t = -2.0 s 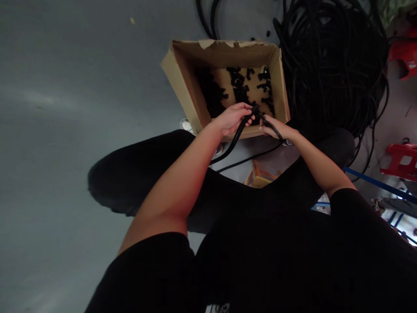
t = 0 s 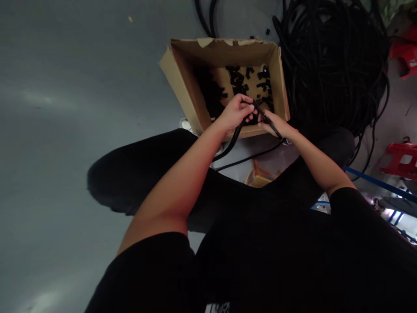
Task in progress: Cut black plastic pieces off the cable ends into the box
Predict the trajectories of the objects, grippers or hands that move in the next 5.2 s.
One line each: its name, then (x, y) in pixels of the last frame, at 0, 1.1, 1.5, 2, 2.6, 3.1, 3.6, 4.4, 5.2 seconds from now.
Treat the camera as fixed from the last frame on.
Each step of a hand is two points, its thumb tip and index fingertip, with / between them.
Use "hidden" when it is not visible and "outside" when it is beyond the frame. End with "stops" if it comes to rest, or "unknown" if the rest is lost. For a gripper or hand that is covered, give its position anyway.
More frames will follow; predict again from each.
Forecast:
black corrugated cable tubing: (235, 136) (228, 144) (224, 138) (222, 133) (223, 132) (225, 135) (225, 133) (232, 141) (226, 145)
left hand: (261, 107)/(252, 102) (261, 110)/(248, 107) (258, 112)/(249, 113) (259, 113)/(247, 117) (258, 113)/(250, 121) (260, 118)/(251, 124) (260, 113)/(250, 119) (265, 113)/(256, 107) (259, 109)/(252, 107)

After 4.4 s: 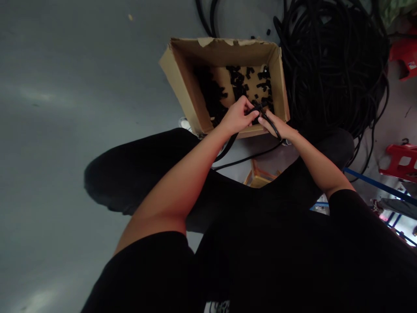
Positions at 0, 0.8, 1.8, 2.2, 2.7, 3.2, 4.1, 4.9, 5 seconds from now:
black corrugated cable tubing: (231, 141) (226, 145) (222, 134) (224, 134) (230, 131) (233, 134) (231, 136) (221, 137) (221, 136)
black scissors: (264, 116) (264, 114) (264, 120) (264, 122) (266, 114) (280, 101) (267, 114) stops
left hand: (265, 113)/(256, 108) (259, 109)/(252, 107) (260, 116)/(250, 121) (259, 119)/(251, 124) (259, 109)/(250, 113) (264, 112)/(252, 114) (258, 114)/(249, 112) (254, 118)/(248, 114) (252, 115)/(247, 112)
right hand: (253, 118)/(256, 119) (252, 116)/(262, 121) (254, 128)/(262, 126) (255, 130)/(262, 128) (254, 120)/(261, 120) (258, 100)/(262, 105) (252, 119)/(261, 119) (254, 121)/(263, 122) (254, 119)/(263, 121)

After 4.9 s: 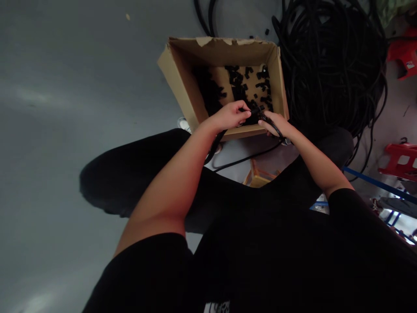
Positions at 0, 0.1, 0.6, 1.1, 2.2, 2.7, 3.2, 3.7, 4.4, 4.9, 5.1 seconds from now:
black corrugated cable tubing: (220, 137) (219, 136) (219, 136) (215, 136) (228, 136) (226, 135) (218, 136) (216, 135) (227, 133) (229, 134) (228, 137)
left hand: (253, 118)/(247, 114) (251, 115)/(246, 112) (252, 116)/(245, 115) (250, 115)/(245, 117) (260, 110)/(250, 114) (257, 108)/(246, 108) (256, 115)/(245, 114) (252, 114)/(242, 112) (255, 112)/(243, 105) (259, 113)/(247, 109) (259, 117)/(247, 106)
right hand: (253, 121)/(262, 122) (253, 119)/(263, 121) (253, 122)/(262, 120) (250, 124)/(263, 122) (247, 127)/(256, 123) (249, 122)/(260, 122) (253, 126)/(263, 124) (254, 125)/(263, 124) (251, 129)/(259, 124) (255, 125)/(261, 123) (253, 121)/(263, 121)

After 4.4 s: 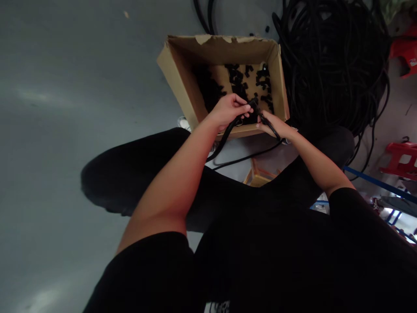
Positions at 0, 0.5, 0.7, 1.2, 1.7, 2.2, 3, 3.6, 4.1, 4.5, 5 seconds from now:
black corrugated cable tubing: (227, 132) (229, 133) (229, 135) (220, 134) (224, 135) (228, 133) (243, 113) (251, 117) (240, 107) (248, 114) (225, 140)
black scissors: (262, 117) (263, 117) (263, 114) (264, 114) (263, 117) (262, 117) (259, 118) (265, 123) (256, 111) (259, 118) (260, 118)
left hand: (255, 111)/(243, 104) (259, 112)/(248, 107) (259, 115)/(247, 105) (261, 110)/(248, 109) (254, 115)/(249, 113) (259, 114)/(244, 104) (253, 115)/(246, 110) (261, 118)/(253, 117) (251, 106)/(241, 106) (260, 112)/(244, 114) (256, 115)/(244, 113)
right hand: (252, 127)/(260, 122) (255, 124)/(261, 122) (253, 120)/(263, 120) (253, 121)/(264, 120) (254, 122)/(263, 120) (256, 127)/(259, 122) (250, 125)/(259, 123) (257, 131)/(259, 125) (250, 118)/(258, 117) (247, 125)/(257, 120) (247, 127)/(254, 120)

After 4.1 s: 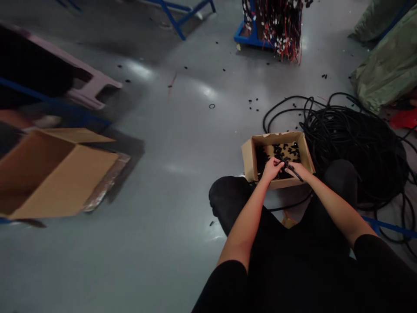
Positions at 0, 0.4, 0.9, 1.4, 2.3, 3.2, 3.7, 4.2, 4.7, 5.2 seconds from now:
black corrugated cable tubing: (278, 164) (283, 167) (267, 185) (277, 166) (264, 184) (268, 181) (265, 185) (265, 187) (263, 187) (262, 190)
left hand: (285, 163)/(279, 163) (291, 166)/(281, 168) (288, 168)/(281, 167) (287, 167)/(277, 166) (289, 168)/(280, 172) (281, 168)/(278, 167) (285, 169)/(277, 165) (287, 165)/(277, 164) (286, 166)/(277, 167) (284, 165)/(278, 171)

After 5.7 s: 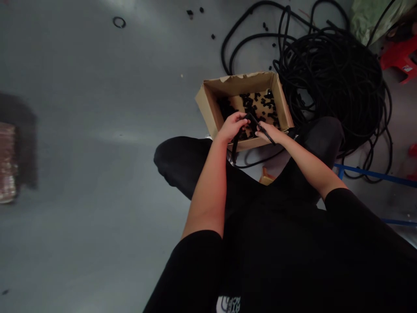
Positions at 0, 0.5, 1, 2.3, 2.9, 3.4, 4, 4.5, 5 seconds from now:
black corrugated cable tubing: (236, 142) (233, 146) (243, 121) (234, 144) (240, 138) (233, 146) (244, 122) stops
left hand: (253, 119)/(245, 119) (258, 124)/(246, 121) (253, 121)/(246, 121) (256, 123)/(250, 129) (253, 120)/(246, 120) (259, 124)/(247, 122) (255, 123)/(245, 119) (256, 122)/(247, 123) (255, 119)/(247, 126)

